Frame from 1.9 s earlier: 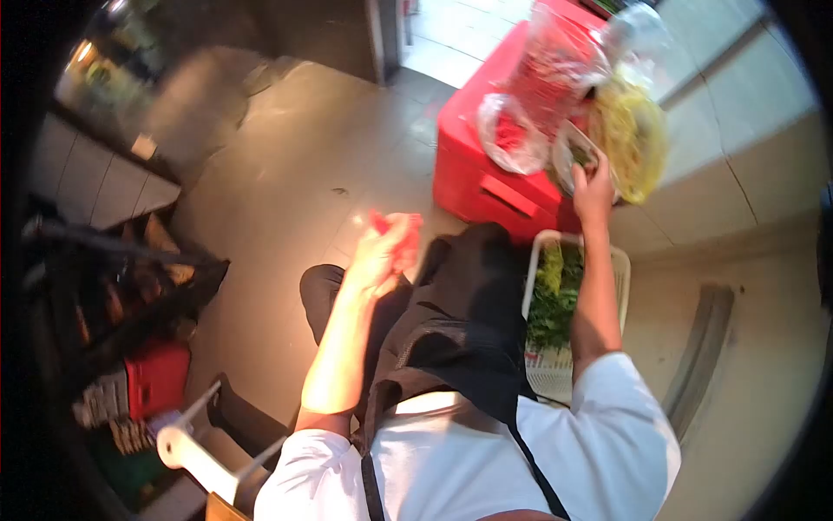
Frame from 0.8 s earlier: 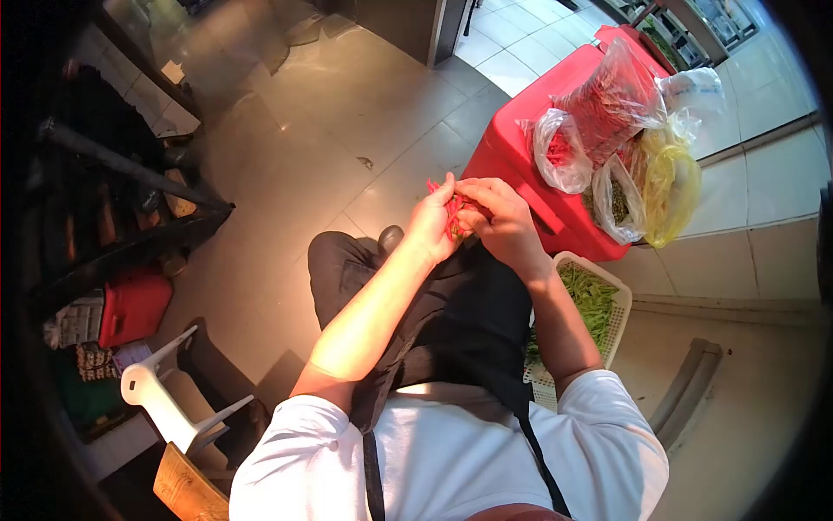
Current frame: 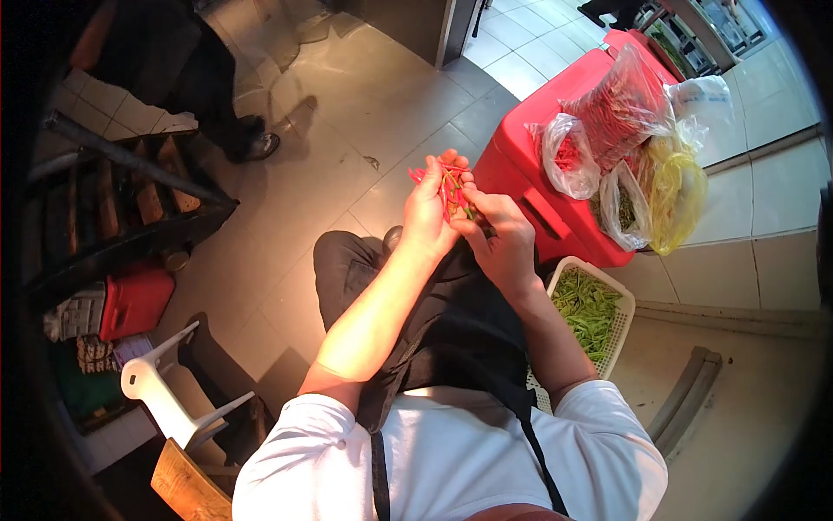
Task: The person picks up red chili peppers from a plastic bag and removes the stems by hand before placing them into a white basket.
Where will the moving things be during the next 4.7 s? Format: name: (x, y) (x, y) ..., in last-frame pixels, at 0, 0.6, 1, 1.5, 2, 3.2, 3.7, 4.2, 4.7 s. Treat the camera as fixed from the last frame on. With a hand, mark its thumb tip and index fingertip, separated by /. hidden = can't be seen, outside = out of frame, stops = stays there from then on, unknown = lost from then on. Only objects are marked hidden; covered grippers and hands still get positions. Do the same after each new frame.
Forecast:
bunch of red chili peppers: (448, 186) (442, 187) (505, 203) (542, 216) (497, 208) (511, 217) (490, 213) stops
left hand: (427, 158)/(453, 154) (424, 160)/(448, 156) (494, 175)/(517, 176) (548, 191)/(569, 206) (509, 192)/(517, 204) (522, 201)/(526, 218) (488, 179)/(513, 201) (478, 179)/(508, 210) (482, 179)/(509, 213)
right hand: (462, 221)/(468, 198) (462, 194)/(469, 184) (522, 206)/(525, 201) (615, 203)/(612, 196) (528, 206)/(525, 201) (542, 205)/(535, 206) (535, 188)/(537, 179) (500, 214)/(500, 198) (504, 222)/(505, 205)

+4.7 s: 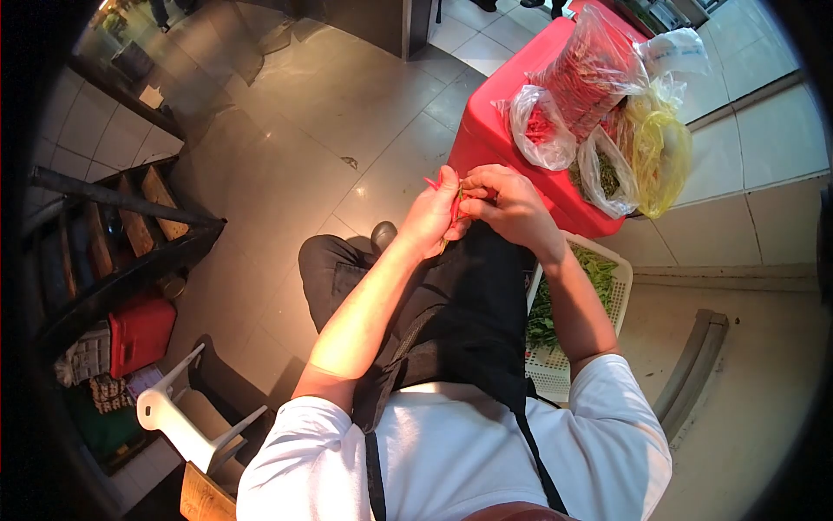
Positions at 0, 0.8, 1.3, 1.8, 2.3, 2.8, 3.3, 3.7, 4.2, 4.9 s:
bunch of red chili peppers: (453, 203) (447, 185) (448, 191) (444, 180) (445, 199) (435, 200) (438, 185) (439, 179) (430, 168) (435, 183)
left hand: (443, 164)/(478, 195) (444, 154)/(484, 175) (447, 162)/(479, 171) (438, 156)/(477, 166) (445, 183)/(458, 200) (463, 196)/(466, 214) (445, 169)/(458, 182) (445, 159)/(462, 162) (430, 147)/(442, 146) (460, 179)/(466, 188)
right hand: (471, 205)/(470, 188) (462, 186)/(460, 171) (464, 188)/(466, 190) (455, 177)/(459, 177) (462, 178)/(453, 180) (473, 192)/(468, 193) (548, 151)/(545, 151) (614, 161)/(622, 156) (450, 187)/(458, 177) (491, 199)/(498, 197)

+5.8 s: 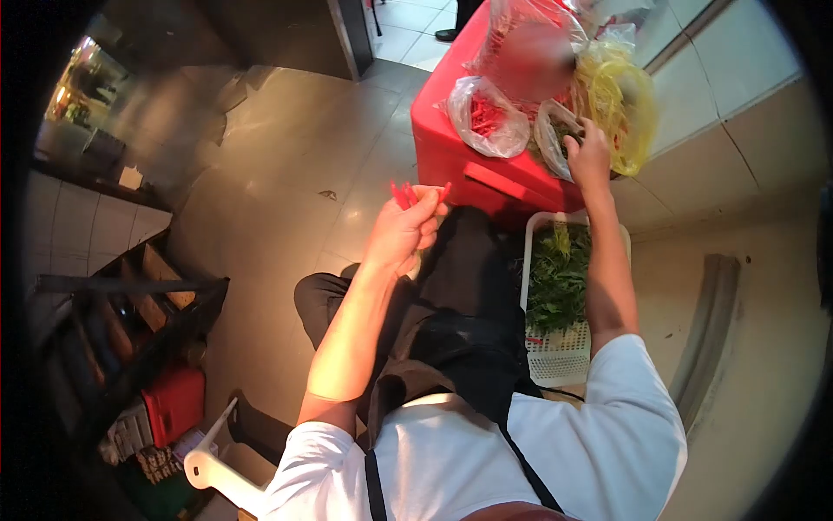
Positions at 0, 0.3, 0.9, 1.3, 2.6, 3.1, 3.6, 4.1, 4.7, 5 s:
bunch of red chili peppers: (410, 199) (430, 193) (399, 201) (401, 205) (372, 197) (380, 198) (388, 197) (396, 202) (399, 205) (390, 201)
left hand: (433, 191)/(439, 195) (455, 192)/(456, 198) (403, 179)/(418, 183) (404, 185)/(417, 189) (367, 178)/(373, 151) (348, 179)/(373, 162) (398, 179)/(414, 179) (422, 193)/(428, 196) (421, 202)/(427, 205) (413, 194)/(419, 193)
right hand: (568, 130)/(575, 123) (462, 201)/(455, 188) (508, 103)/(516, 93) (517, 91)/(526, 86) (395, 211)/(398, 194) (405, 199)/(408, 190) (411, 196)/(414, 198) (425, 191)/(422, 185) (432, 188)/(426, 197) (434, 175)/(431, 176)

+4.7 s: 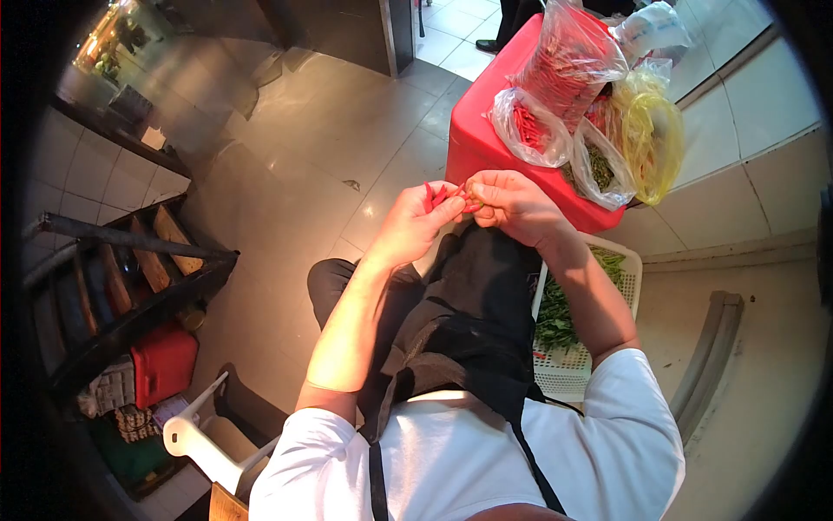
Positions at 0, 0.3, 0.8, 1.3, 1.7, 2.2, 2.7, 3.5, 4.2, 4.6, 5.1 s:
bunch of red chili peppers: (442, 197) (434, 192) (436, 182) (438, 182) (432, 184) (469, 186) (455, 194) (434, 197) (417, 178) (426, 183) (445, 172)
left hand: (465, 197)/(469, 201) (457, 189)/(461, 189) (453, 177)/(452, 173) (459, 177)/(457, 172) (453, 178)/(456, 177) (493, 184)/(493, 189) (467, 178)/(487, 184) (446, 179)/(457, 180) (426, 161)/(441, 167) (445, 167)/(452, 171) (463, 155)/(474, 166)
right hand: (476, 185)/(469, 194) (480, 174)/(476, 175) (498, 160)/(497, 156) (477, 169)/(482, 165) (568, 147)/(564, 149) (562, 171)/(560, 158) (547, 134)/(544, 129) (464, 199)/(470, 190) (533, 133)/(530, 136) (604, 137)/(609, 128) (546, 125)/(547, 120)

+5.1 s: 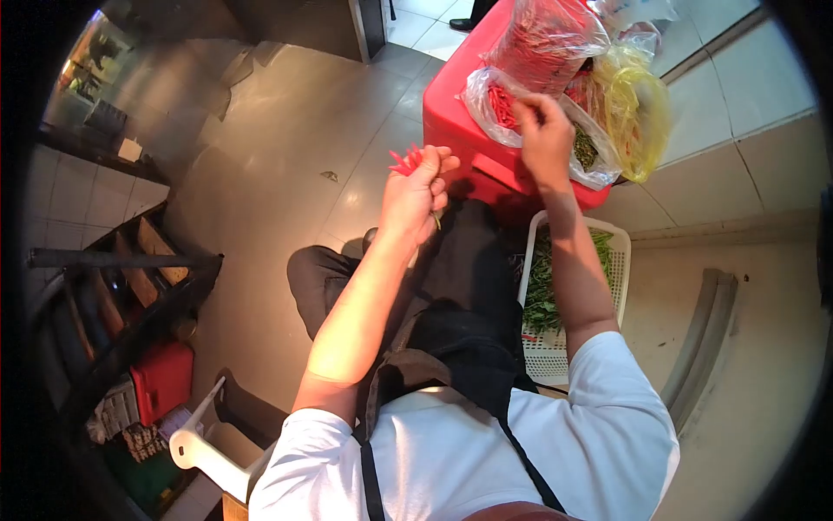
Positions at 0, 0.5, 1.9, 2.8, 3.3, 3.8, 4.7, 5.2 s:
bunch of red chili peppers: (414, 164) (296, 183) (372, 178) (383, 259) (415, 200) (401, 208) (387, 193) (390, 195)
left hand: (432, 145)/(445, 155) (300, 169)/(312, 172) (389, 168)/(394, 180) (413, 273)/(414, 242) (392, 197)/(403, 183) (379, 181)/(393, 166) (365, 175)/(366, 159) (364, 177)/(374, 168)
right hand: (521, 106)/(522, 100) (390, 187)/(398, 187) (496, 108)/(500, 94) (395, 247)/(385, 243) (428, 178)/(424, 169) (407, 196)/(402, 184) (398, 209)/(398, 198) (417, 199)/(412, 196)

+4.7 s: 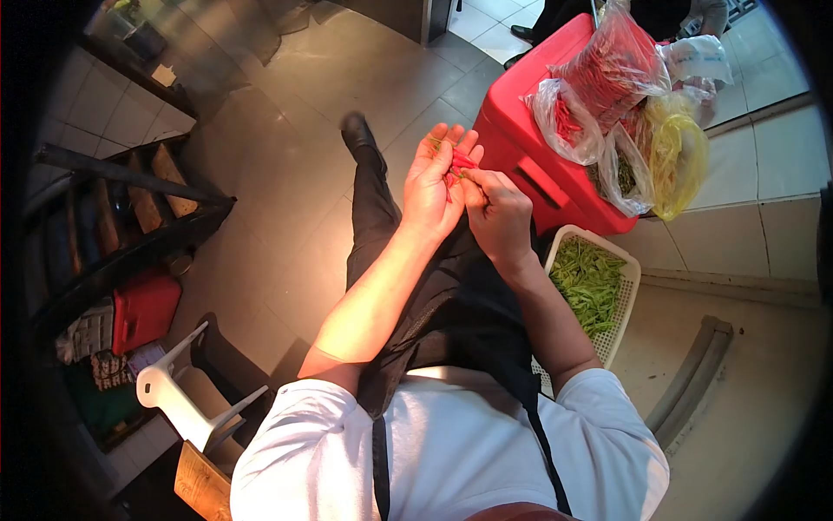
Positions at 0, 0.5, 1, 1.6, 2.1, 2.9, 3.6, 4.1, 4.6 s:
bunch of red chili peppers: (458, 165) (449, 171) (471, 200) (460, 177) (467, 180) (478, 172) (493, 173) (483, 175) (483, 173)
left hand: (442, 141)/(446, 127) (428, 146)/(439, 141) (472, 176)/(490, 175) (441, 138)/(483, 148) (428, 132)/(496, 149) (432, 135)/(490, 140) (440, 143)/(498, 144) (474, 160)/(484, 142) (470, 151)/(483, 140)
right hand: (468, 182)/(470, 171) (490, 177)/(486, 173) (494, 178)/(493, 175) (468, 202)/(470, 187) (481, 200)/(482, 187) (640, 164)/(644, 169) (489, 203)/(497, 188) (500, 201)/(512, 180) (498, 193)/(512, 175)

